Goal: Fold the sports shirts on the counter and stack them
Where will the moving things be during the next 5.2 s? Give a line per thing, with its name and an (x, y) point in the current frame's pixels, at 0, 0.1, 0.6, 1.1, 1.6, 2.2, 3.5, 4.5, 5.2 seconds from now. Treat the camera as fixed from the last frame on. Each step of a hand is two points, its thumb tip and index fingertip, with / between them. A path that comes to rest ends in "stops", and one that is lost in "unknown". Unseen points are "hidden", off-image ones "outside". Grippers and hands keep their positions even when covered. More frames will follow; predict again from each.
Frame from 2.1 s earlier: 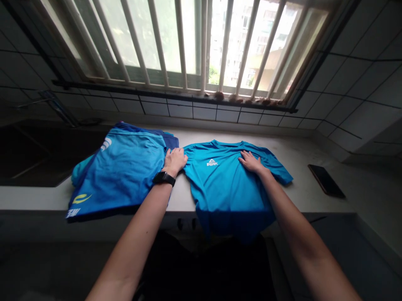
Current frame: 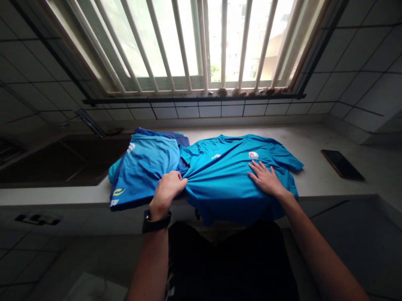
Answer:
left hand: (182, 181)/(181, 184) (177, 180)/(176, 180) (183, 202)/(182, 205) (180, 186)/(183, 184) (197, 158)/(196, 157) (187, 147)/(186, 143) (206, 159)/(202, 156) (205, 147)/(201, 148) (205, 159)/(207, 159)

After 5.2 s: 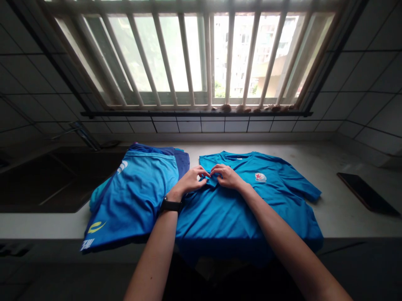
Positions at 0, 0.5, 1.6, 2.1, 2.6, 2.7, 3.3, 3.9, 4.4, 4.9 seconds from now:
left hand: (207, 181)/(210, 180) (202, 184)/(202, 185) (214, 181)/(213, 175) (210, 178)/(211, 173) stops
right hand: (218, 177)/(209, 178) (215, 181)/(209, 179) (304, 173)/(305, 175) (303, 164)/(304, 167) (299, 168)/(301, 173) (297, 173)/(299, 174) (319, 172)/(315, 175) (312, 172)/(313, 172) unknown

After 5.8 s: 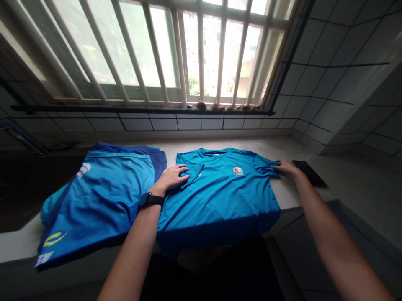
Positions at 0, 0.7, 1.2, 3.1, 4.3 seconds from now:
left hand: (188, 175)/(189, 169) (188, 176)/(189, 170) (188, 175)/(189, 170) (193, 166)/(192, 169) (184, 158)/(185, 159)
right hand: (269, 166)/(272, 166) (269, 160)/(272, 159) (246, 159)/(246, 155) (230, 157)/(229, 153) unknown

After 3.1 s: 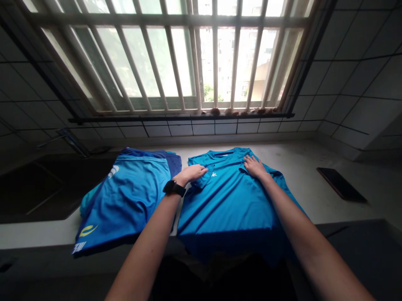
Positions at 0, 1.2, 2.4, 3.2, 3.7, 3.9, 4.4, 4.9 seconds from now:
turquoise sports T-shirt with white logos: (231, 202) (233, 204) (233, 206) (242, 216) (239, 212) (239, 209) (236, 202) (238, 191)
left hand: (207, 170)/(206, 173) (198, 162)/(199, 163) (203, 167)/(205, 167) (218, 251)/(216, 252) (211, 192)/(215, 185) (209, 185)/(212, 184) (209, 193)/(210, 178) (211, 178)/(206, 172)

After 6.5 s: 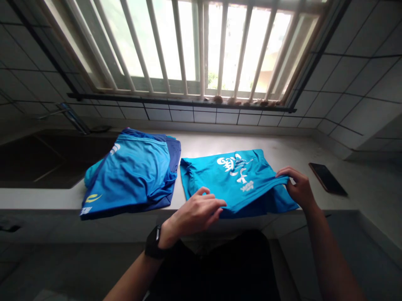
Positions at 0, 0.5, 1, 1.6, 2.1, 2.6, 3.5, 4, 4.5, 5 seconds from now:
turquoise sports T-shirt with white logos: (235, 182) (233, 184) (234, 186) (229, 182) (226, 188) (223, 189) (220, 185) (222, 179) stops
left hand: (220, 209)/(224, 209) (211, 213)/(214, 190) (204, 184)/(206, 178) (203, 177)/(211, 171) (199, 168)/(200, 162) (207, 173)/(202, 163) (206, 163)/(203, 154) (209, 184)/(203, 171) (205, 197)/(205, 184) (194, 193)/(198, 193)
right hand: (283, 178)/(277, 178) (282, 188)/(273, 189) (282, 186)/(271, 189) (245, 174)/(248, 166) (243, 175)/(247, 181) (236, 178)/(241, 187) (223, 165)/(223, 157) (224, 159)/(225, 151) (227, 181)/(220, 173) (250, 202)/(241, 200)

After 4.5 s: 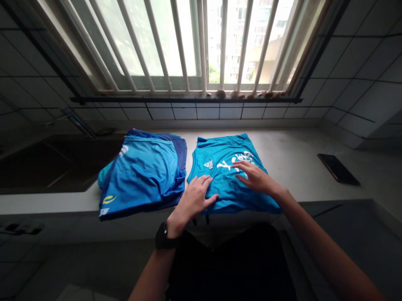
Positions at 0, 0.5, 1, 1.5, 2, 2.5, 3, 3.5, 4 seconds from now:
turquoise sports T-shirt with white logos: (229, 174) (233, 173) (230, 176) (236, 188) (227, 176) (225, 177) (225, 176) (227, 175) (230, 184)
left hand: (216, 193)/(214, 180) (205, 189)/(209, 189) (199, 207)/(217, 202) (196, 190)/(199, 183) (214, 178)/(215, 169) (216, 162)/(212, 154) (211, 159)/(201, 152) (216, 177)/(207, 166) (206, 167)/(205, 158)
right hand: (236, 176)/(229, 168) (261, 195)/(252, 194) (276, 209)/(257, 196) (288, 203)/(279, 196) (237, 178)/(235, 166) (229, 163)/(229, 154) (237, 157)/(245, 150) (241, 166)/(253, 163) (247, 162)/(253, 166)

